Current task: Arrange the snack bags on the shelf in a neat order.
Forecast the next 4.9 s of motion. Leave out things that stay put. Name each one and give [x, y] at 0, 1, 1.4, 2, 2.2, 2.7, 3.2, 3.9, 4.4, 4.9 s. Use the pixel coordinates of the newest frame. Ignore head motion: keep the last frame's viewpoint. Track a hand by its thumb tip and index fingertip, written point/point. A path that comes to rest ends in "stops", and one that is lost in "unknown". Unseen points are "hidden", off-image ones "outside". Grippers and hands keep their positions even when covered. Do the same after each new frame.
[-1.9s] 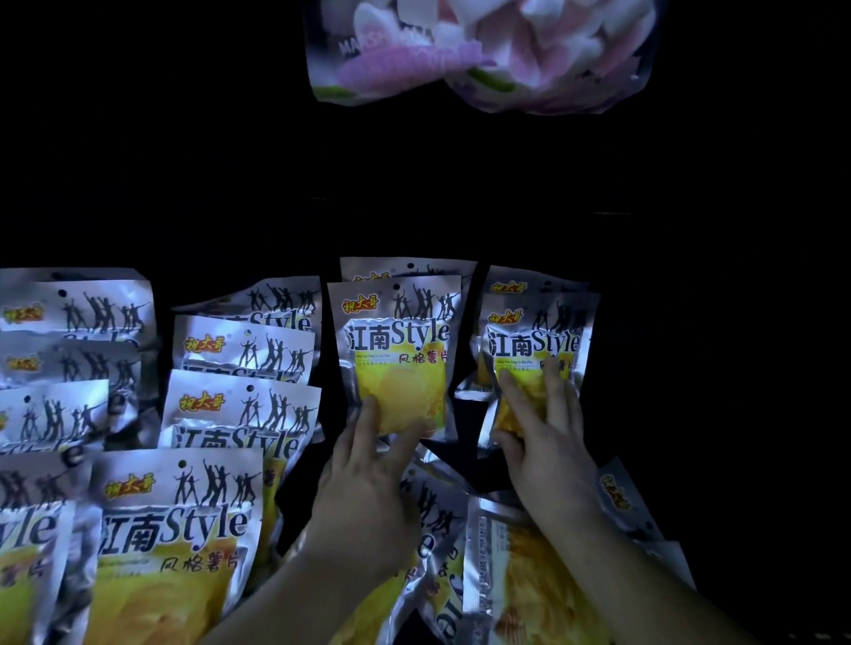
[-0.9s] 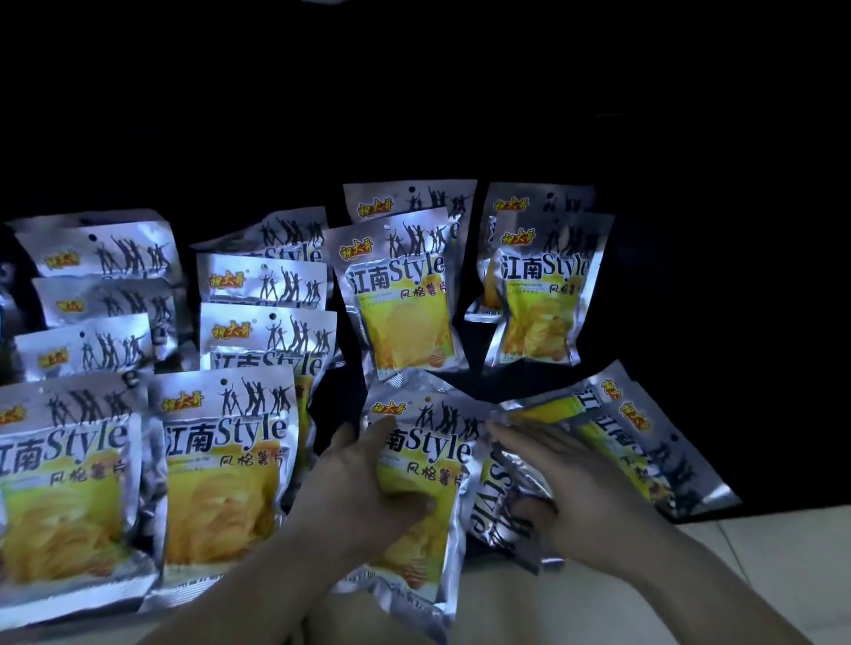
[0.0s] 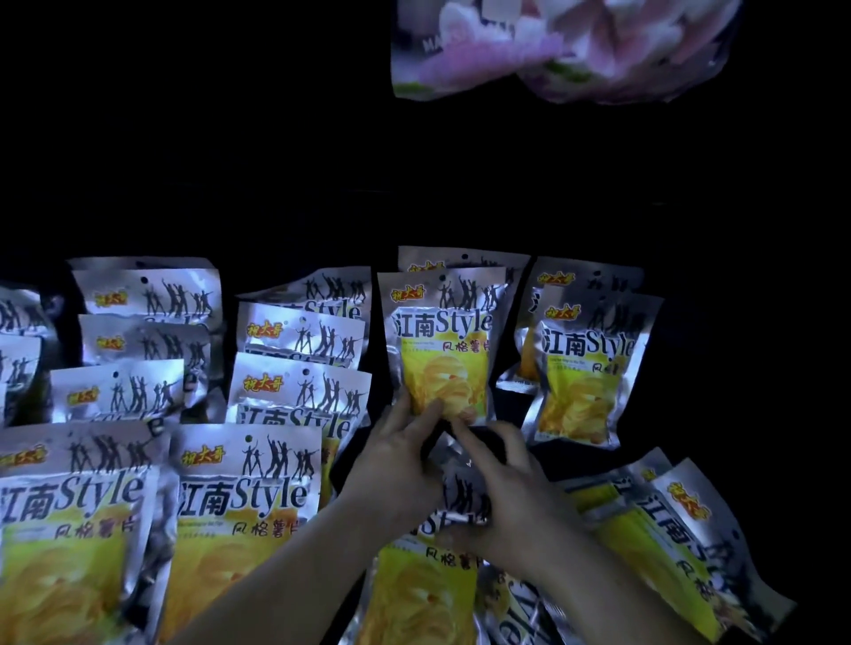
silver and yellow chip bag: [425, 572] [420, 591] [430, 591] [465, 520] [491, 471] [593, 455] [550, 414] [451, 393] [449, 348] [449, 348]
silver and yellow chip bag: [508, 598] [508, 598] [508, 598] [508, 598] [508, 598] [493, 565] [369, 478] [303, 506] [293, 490] [416, 500]
silver and yellow chip bag: [443, 348] [452, 297] stops
left hand: [430, 460]/[440, 390] [411, 504]/[411, 439] [433, 531]/[408, 446] [425, 458]/[427, 403] [431, 405]/[419, 376] [453, 539]/[432, 464] [339, 462]/[352, 395] [270, 524]/[283, 450] [264, 533]/[252, 468] [402, 574]/[380, 470]
right hand: [433, 537]/[450, 414] [435, 535]/[462, 435] [480, 525]/[496, 446] [502, 564]/[527, 533] [492, 521]/[526, 477] [579, 509]/[607, 483] [541, 465]/[561, 442] [459, 451]/[459, 404] [493, 440]/[484, 398] [459, 489]/[501, 429]

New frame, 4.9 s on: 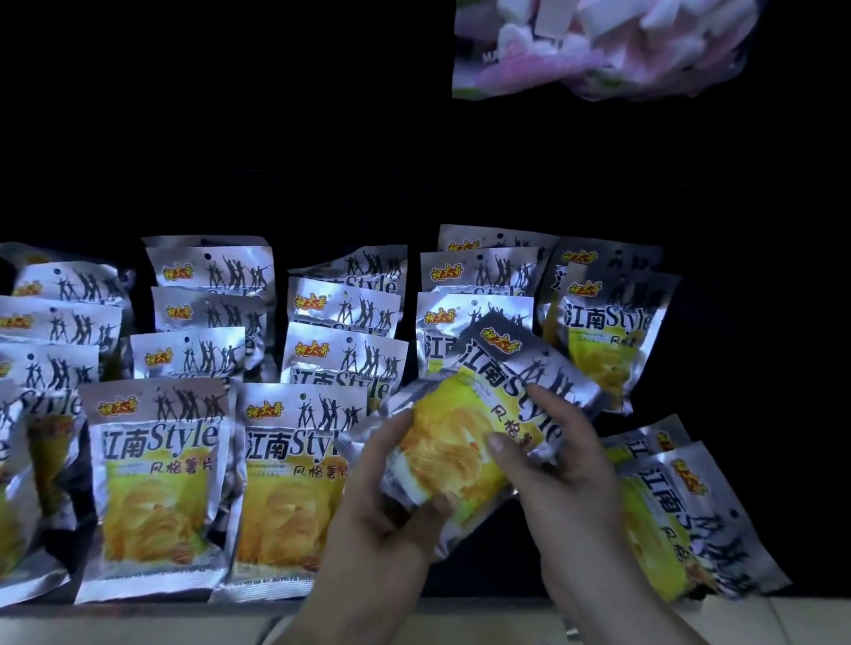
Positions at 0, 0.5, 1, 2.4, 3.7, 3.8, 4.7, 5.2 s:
silver and yellow chip bag: [468, 432] [464, 410] [464, 438] [451, 431] stops
silver and yellow chip bag: [665, 532] [665, 532] [665, 532] [656, 556] [738, 495] [702, 461] [642, 379] [642, 379]
silver and yellow chip bag: [638, 446] [638, 446] [638, 446] [638, 446] [557, 431] [534, 425] [611, 460] [621, 465]
left hand: [444, 503]/[426, 419] [431, 506]/[420, 430] [457, 527]/[453, 450] [474, 536]/[489, 471] [511, 453]/[537, 414] [497, 447]/[511, 409] [564, 506]/[602, 473] [598, 512]/[604, 480]
right hand: [493, 436]/[531, 386] [475, 422]/[469, 376] [520, 442]/[536, 385] [648, 557]/[644, 516] [695, 507]/[737, 468] [666, 474]/[697, 432] [637, 524]/[667, 497] [655, 569]/[630, 467]

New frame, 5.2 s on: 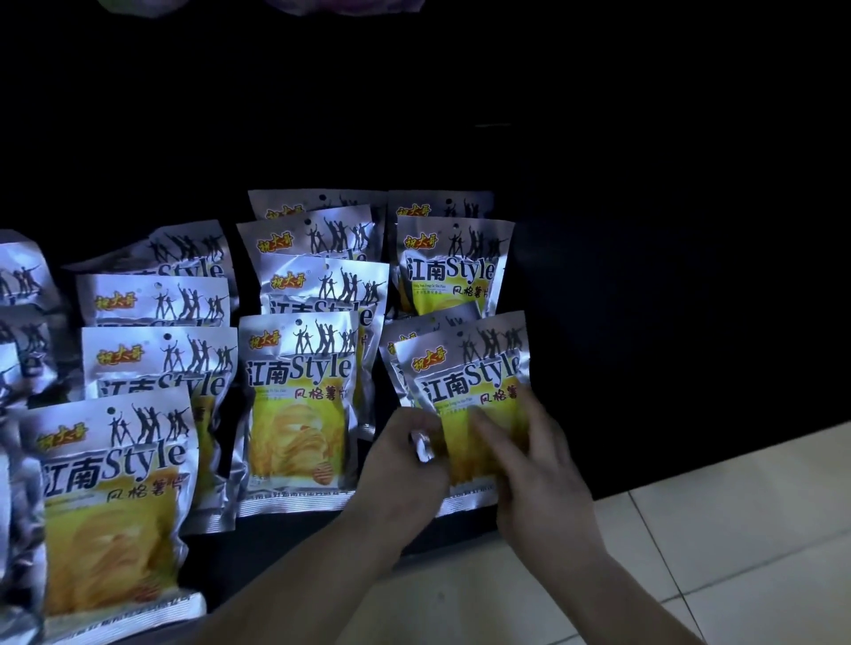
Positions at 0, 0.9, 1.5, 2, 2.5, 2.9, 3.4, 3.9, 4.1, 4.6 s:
silver and yellow chip bag: [298, 412] [298, 412] [298, 412] [298, 412] [298, 412] [278, 415] [278, 421] [306, 413] [312, 414] [323, 409]
silver and yellow chip bag: [423, 330] [454, 294] stops
left hand: [445, 460]/[447, 428] [420, 390]/[439, 333] [420, 471]/[425, 420] [435, 484]/[449, 431] [417, 491]/[406, 432] [346, 490]/[323, 413] [304, 473]/[281, 407] [288, 483]/[284, 403] [292, 476]/[293, 400] [301, 453]/[302, 376]
right hand: [511, 499]/[474, 410] [452, 430]/[472, 366] [450, 441]/[471, 377] [463, 450]/[471, 393] [447, 453]/[452, 408] [375, 426]/[384, 400] [342, 441]/[362, 399] [398, 422]/[405, 376] [342, 421]/[341, 369] [325, 400]/[336, 337]

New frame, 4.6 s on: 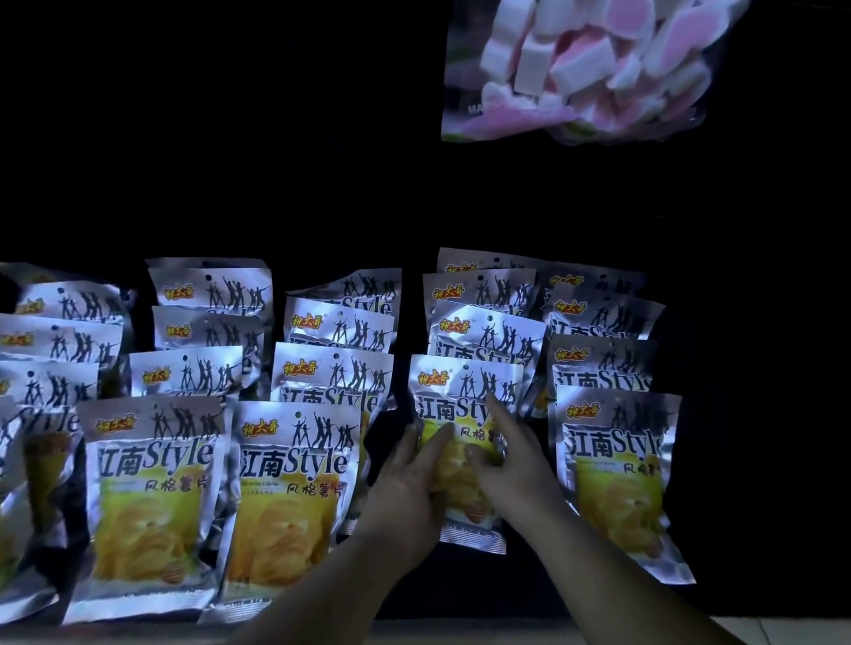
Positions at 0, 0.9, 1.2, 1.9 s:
left hand: [436, 487]/[450, 416] [543, 521]/[569, 470] [598, 554]/[599, 480] [576, 537]/[590, 484]
right hand: [470, 443]/[486, 387] [573, 450]/[581, 419] [609, 488]/[607, 442] [622, 490]/[615, 450]

